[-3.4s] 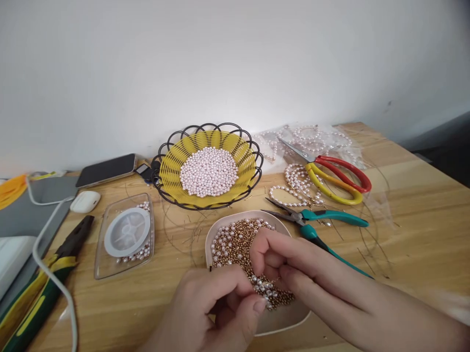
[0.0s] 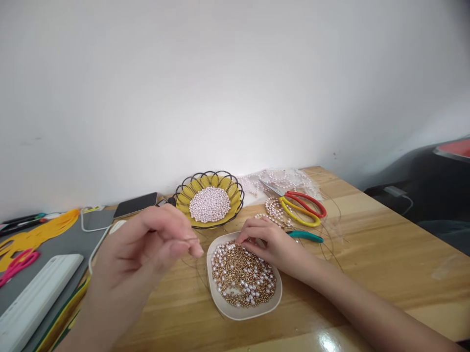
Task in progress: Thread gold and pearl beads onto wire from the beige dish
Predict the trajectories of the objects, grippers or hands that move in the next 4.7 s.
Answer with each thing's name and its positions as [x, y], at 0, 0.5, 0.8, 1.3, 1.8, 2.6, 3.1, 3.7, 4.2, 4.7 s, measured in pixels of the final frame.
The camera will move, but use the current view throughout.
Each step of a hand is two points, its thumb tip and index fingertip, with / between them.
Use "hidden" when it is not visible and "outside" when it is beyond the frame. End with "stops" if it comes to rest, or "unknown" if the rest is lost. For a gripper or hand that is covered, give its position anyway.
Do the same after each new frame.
thin beading wire: [194, 241] [221, 225] [237, 237] [210, 227] [218, 245] hidden hidden [233, 265] [234, 270] [234, 270]
pearl bead: hidden hidden hidden hidden hidden hidden hidden [241, 243] [239, 249] [238, 259]
left hand: [184, 238]/[189, 244] [215, 226]/[217, 232] [229, 235]/[233, 243] [203, 225]/[202, 231] [216, 243]/[215, 252] [222, 261]/[217, 280] [228, 271]/[224, 284] [230, 265]/[225, 284] [232, 271]/[225, 288] [228, 274]/[221, 293]
right hand: [240, 242]/[238, 248] [246, 235]/[236, 237] [227, 266]/[221, 265] [233, 258]/[226, 253] [243, 294]/[241, 289] [237, 257]/[233, 265] [238, 243]/[236, 249] [240, 245]/[240, 242] [238, 254]/[238, 250] [239, 261]/[236, 258]

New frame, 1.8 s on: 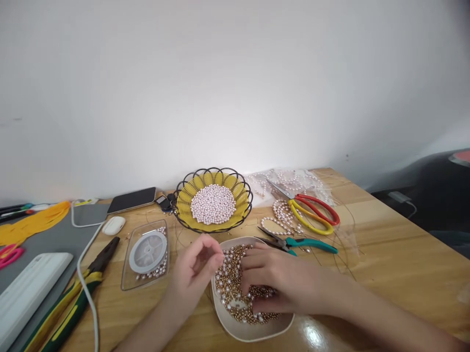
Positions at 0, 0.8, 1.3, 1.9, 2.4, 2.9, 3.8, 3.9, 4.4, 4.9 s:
thin beading wire: [223, 253] hidden hidden [239, 276] [242, 283] stops
pearl bead: hidden hidden hidden [251, 254] [249, 260] [248, 272] hidden hidden hidden hidden
left hand: [222, 250]/[220, 261] [227, 270]/[220, 289] [233, 280]/[227, 294] [236, 276]/[230, 297] [240, 285]/[231, 304] [235, 288]/[227, 310] [236, 289]/[230, 315] stops
right hand: [248, 307]/[247, 302] [245, 267]/[241, 276] [248, 253]/[245, 259] [251, 256]/[250, 252] [248, 266]/[248, 262] [248, 274]/[245, 271] [245, 279]/[241, 278] stops

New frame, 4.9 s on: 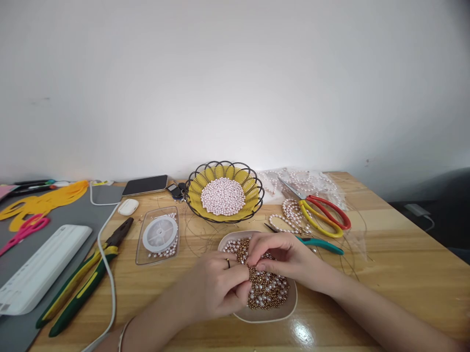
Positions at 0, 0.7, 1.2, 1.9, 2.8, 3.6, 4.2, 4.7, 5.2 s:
thin beading wire: [250, 272] [251, 271] [249, 267] [249, 264] [251, 268] [245, 258] [243, 255] [245, 259] [248, 268]
pearl bead: hidden [258, 263] [259, 263] [259, 261] [256, 267] [246, 255] [243, 252] [245, 256] [248, 266]
left hand: [242, 275]/[237, 298] [249, 270]/[242, 288] [243, 266]/[238, 287] [244, 265]/[239, 286] [246, 266]/[246, 286] [242, 256]/[245, 268] [242, 256]/[244, 271] [243, 261]/[242, 279] [244, 270]/[233, 286]
right hand: [253, 269]/[249, 268] [253, 270]/[254, 270] [254, 272]/[255, 270] [256, 271]/[254, 266] [255, 278]/[252, 273] [260, 246]/[262, 258] [246, 267]/[247, 273] [246, 267]/[255, 267] [265, 230]/[269, 256]

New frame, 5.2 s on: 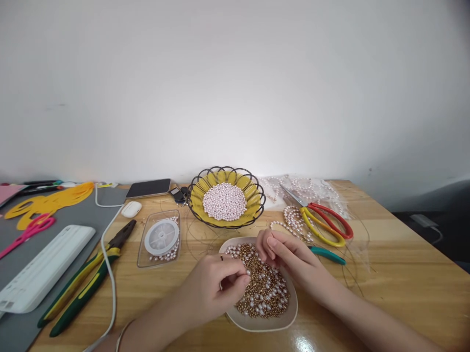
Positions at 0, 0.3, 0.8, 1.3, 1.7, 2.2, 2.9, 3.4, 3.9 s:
thin beading wire: [248, 275] [250, 281] [249, 280] [250, 281] [251, 283] [251, 280] [253, 282] [247, 271] [247, 265]
pearl bead: [248, 273] [251, 279] [251, 278] [251, 279] [252, 282] [252, 278] [224, 291] hidden hidden
left hand: [244, 277]/[233, 292] [248, 284]/[232, 297] [247, 281]/[232, 295] [247, 283]/[233, 299] [247, 286]/[237, 301] [248, 284]/[243, 301] [252, 285]/[249, 291] [243, 273]/[244, 284] [243, 267]/[245, 271]
right hand: [266, 237]/[269, 263] [260, 246]/[259, 267] [259, 253]/[261, 263] [261, 259]/[260, 260] [260, 262]/[260, 265] [261, 264]/[259, 265] [257, 274]/[258, 277] [252, 262]/[250, 264] [247, 275]/[249, 281]

